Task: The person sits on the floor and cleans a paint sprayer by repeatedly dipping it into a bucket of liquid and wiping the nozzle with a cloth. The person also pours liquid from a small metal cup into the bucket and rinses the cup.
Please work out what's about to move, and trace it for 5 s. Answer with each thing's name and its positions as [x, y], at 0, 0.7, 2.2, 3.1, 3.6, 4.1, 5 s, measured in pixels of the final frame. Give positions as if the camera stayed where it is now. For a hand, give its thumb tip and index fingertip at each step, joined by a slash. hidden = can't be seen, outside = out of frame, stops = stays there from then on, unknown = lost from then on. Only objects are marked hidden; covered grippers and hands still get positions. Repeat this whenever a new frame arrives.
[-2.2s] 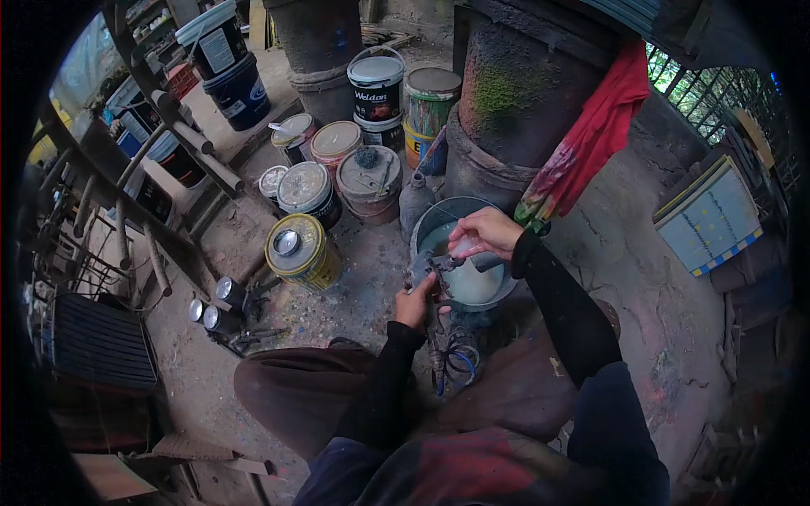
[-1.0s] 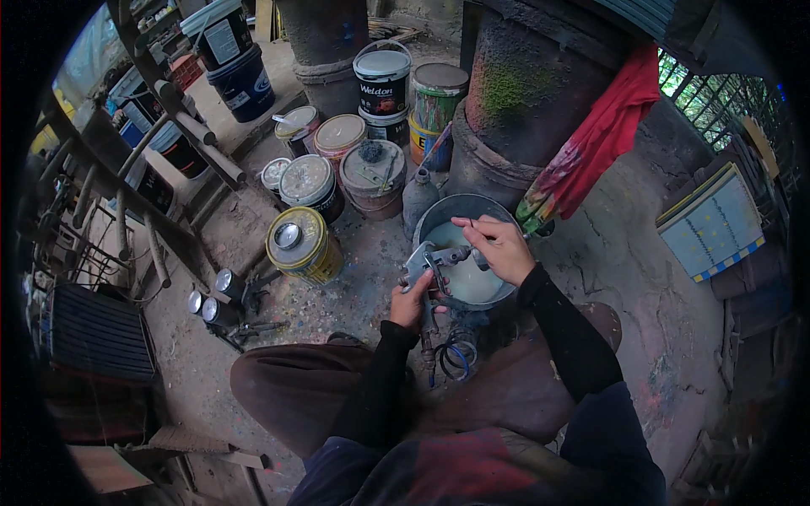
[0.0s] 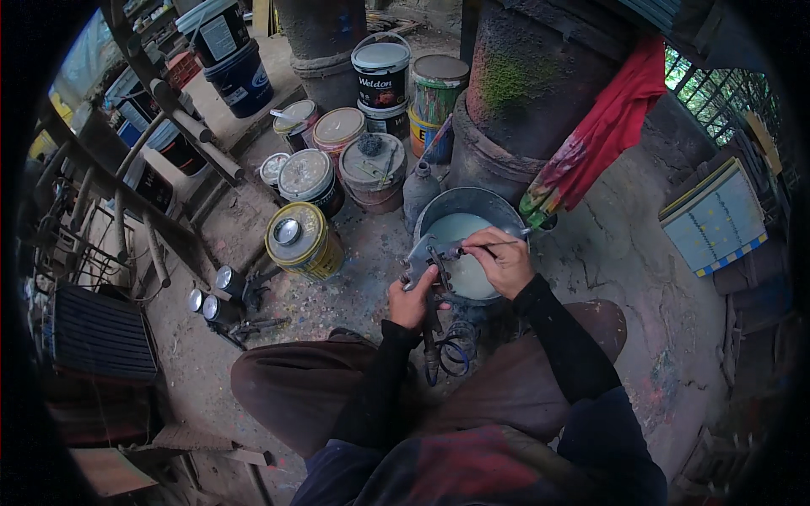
metal paint spray gun: [427, 257] [425, 257] [417, 253] [425, 254] [444, 245] [444, 254] [440, 256]
thin metal cleaning rod: [494, 244] [498, 250] [485, 246] [477, 245] [554, 223] [569, 225] [569, 224]
blue coiled air hose: [449, 355] [451, 351] [446, 344] [442, 349] [429, 328] [425, 330] [421, 331]
left hand: [434, 270]/[437, 271] [430, 270]/[435, 267] [417, 270]/[425, 265] [430, 263]/[434, 264] [447, 252]/[432, 248] [446, 260]/[432, 258] [441, 262]/[429, 257]
right hand: [473, 250]/[470, 246] [476, 253]/[473, 246] [469, 250]/[471, 242] [470, 246]/[467, 241] [532, 227]/[531, 223] [546, 228]/[545, 222] [544, 227]/[543, 220]

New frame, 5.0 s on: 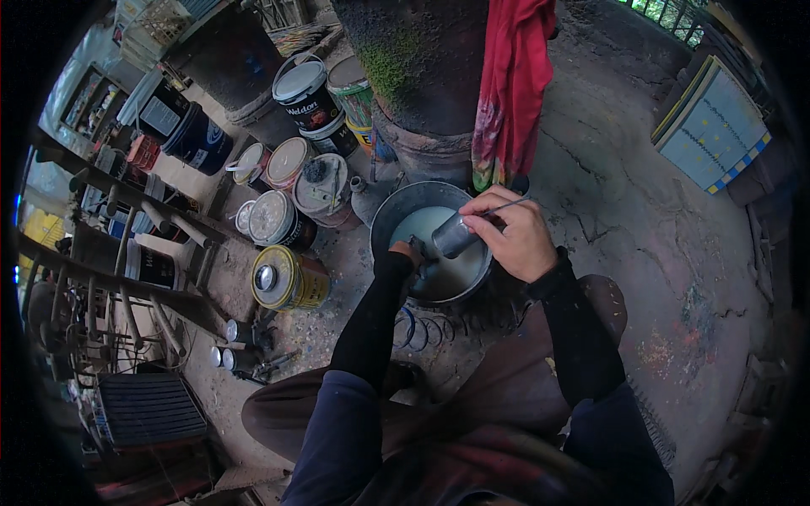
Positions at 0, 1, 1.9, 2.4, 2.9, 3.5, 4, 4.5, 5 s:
metal paint spray gun: [421, 253] [377, 266] [376, 272] [374, 271] [369, 268] [373, 275] [372, 275] [366, 274] [365, 273]
thin metal cleaning rod: [504, 206] [444, 235] [434, 251] [421, 262] [435, 252] [432, 267] [431, 267] [426, 266] [418, 266]
blue coiled air hose: [423, 331] [416, 357] stops
left hand: [423, 258]/[412, 257] [376, 285]/[380, 281] [382, 291]/[383, 289] [380, 294]/[383, 294] [377, 296]/[382, 294] stops
right hand: [472, 219]/[469, 211] [419, 254]/[420, 248] [418, 258]/[415, 256] [412, 263]/[406, 262] [415, 256]/[413, 255] [412, 267]/[407, 267] [415, 268]/[409, 267] [410, 266]/[408, 264] [406, 264]/[403, 265]

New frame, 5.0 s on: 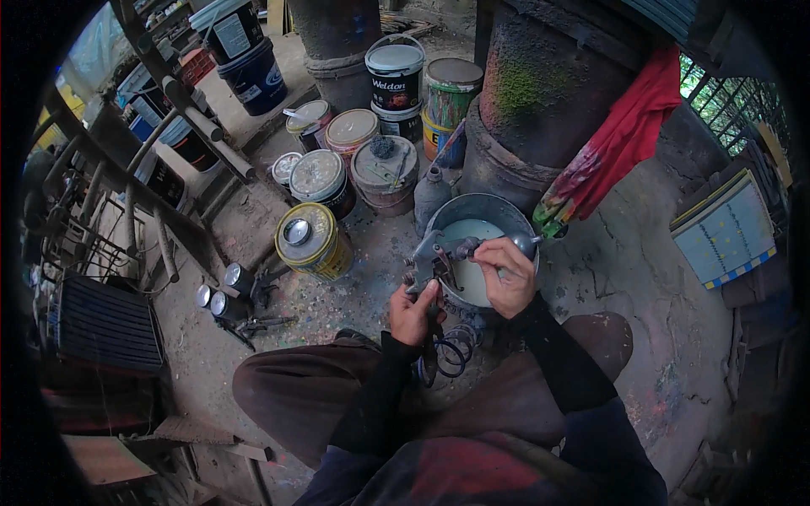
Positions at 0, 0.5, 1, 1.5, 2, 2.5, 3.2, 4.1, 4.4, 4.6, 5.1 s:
metal paint spray gun: [429, 257] [431, 256] [433, 257] [430, 260] [428, 256] [424, 257] [465, 276] [456, 281] [457, 279] [459, 279] [415, 250]
thin metal cleaning rod: [492, 264] [500, 261] [497, 270] [498, 268] [501, 259] [497, 263] hidden hidden hidden hidden [508, 241]
blue coiled air hose: [451, 350] [448, 347] [447, 350] [447, 351] [449, 346] [447, 343] [386, 328] [366, 308] [367, 308] [369, 309] [436, 344]
left hand: [432, 283]/[434, 288] [433, 284]/[435, 291] [432, 284]/[435, 289] [429, 283]/[432, 286] [428, 280]/[431, 283] [425, 281]/[428, 287] [449, 303]/[457, 281] [442, 297]/[445, 276] [441, 299]/[445, 278] [443, 302]/[446, 279] [414, 264]/[421, 262]
right hand: [479, 260]/[480, 259] [485, 255]/[486, 252] [481, 261]/[479, 259] [484, 264]/[486, 263] [492, 260]/[495, 259] [492, 264]/[496, 264] [468, 233]/[463, 239] [459, 242]/[456, 239] [464, 242]/[459, 242] [467, 242]/[462, 243] [491, 231]/[478, 230]

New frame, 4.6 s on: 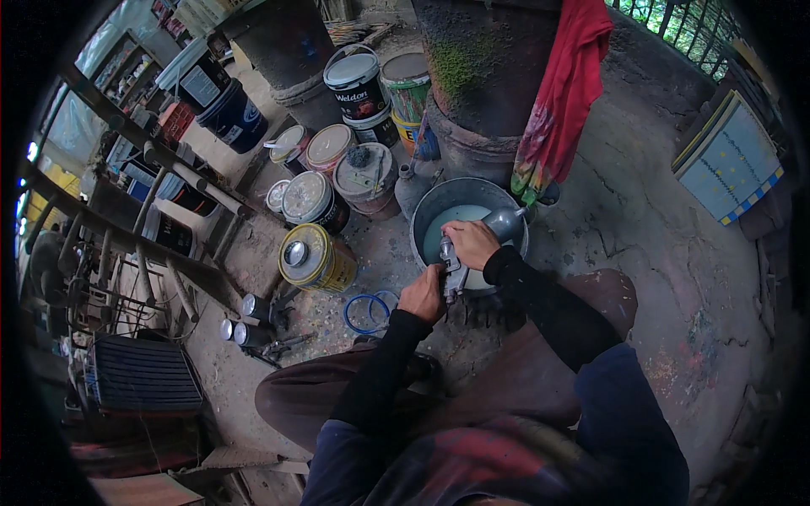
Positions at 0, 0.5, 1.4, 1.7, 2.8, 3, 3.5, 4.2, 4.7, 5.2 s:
metal paint spray gun: [451, 267] [393, 249] [405, 252] [418, 264] [427, 283] [409, 275] [412, 258] [463, 279] [466, 263] [466, 263]
small metal paint cup: [502, 224] [502, 224] [502, 224] [502, 224] [502, 224] [502, 224] [502, 224] [496, 222] [461, 218] [478, 226]
thin metal cleaning rod: hidden [481, 220] [495, 240] [492, 255] [472, 270] [498, 254] [526, 196] hidden hidden hidden
blue coiled air hose: [370, 312] [428, 335] [453, 353] [464, 354] [479, 349] [461, 349] [429, 320] [407, 314] [414, 314] [421, 313]
left hand: [440, 293]/[438, 269] [396, 262]/[404, 259] [396, 259]/[410, 263] [398, 257]/[422, 270] [408, 266]/[435, 285] [390, 271]/[410, 284] [409, 272]/[407, 274] [460, 299]/[449, 286] [470, 250]/[445, 229] [482, 252]/[454, 201]
right hand: [450, 230]/[447, 231] [461, 215]/[451, 216] [460, 240]/[455, 229] [453, 255]/[450, 245] [444, 277]/[438, 265] [465, 242]/[456, 231] [522, 199]/[517, 188] [525, 210]/[523, 204] [506, 217]/[499, 228] [521, 212]/[516, 213]

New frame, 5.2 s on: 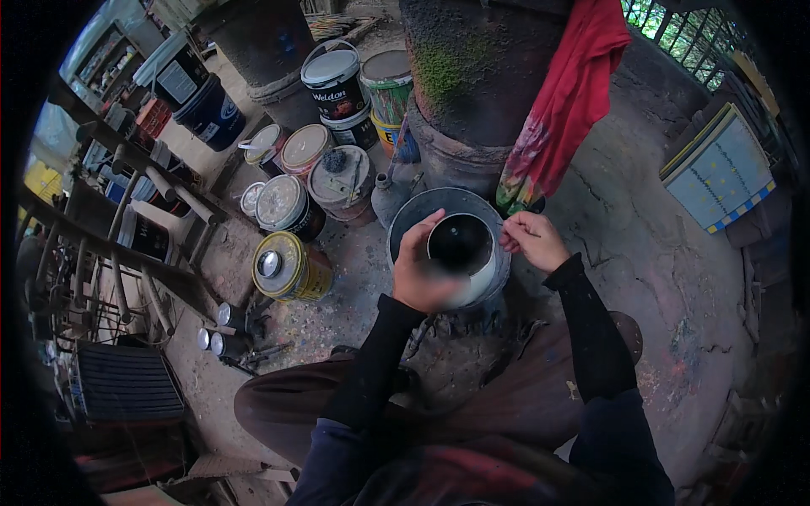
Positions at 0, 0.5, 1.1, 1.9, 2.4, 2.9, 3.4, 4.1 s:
small metal paint cup: [458, 245] [452, 240] [438, 245] [396, 215] [365, 217] [364, 219] [364, 220] hidden
thin metal cleaning rod: hidden hidden hidden [432, 240] [412, 240] stops
left hand: [462, 274]/[433, 220] [448, 263]/[437, 230] [447, 267]/[431, 231] [417, 238]/[389, 204] [388, 238]/[363, 207] stops
right hand: [504, 227]/[499, 228] [490, 252]/[484, 253] [464, 265]/[468, 264] [452, 242]/[447, 239] [430, 240]/[425, 238] [426, 238]/[426, 236] [424, 239]/[420, 237] [423, 243]/[420, 241]

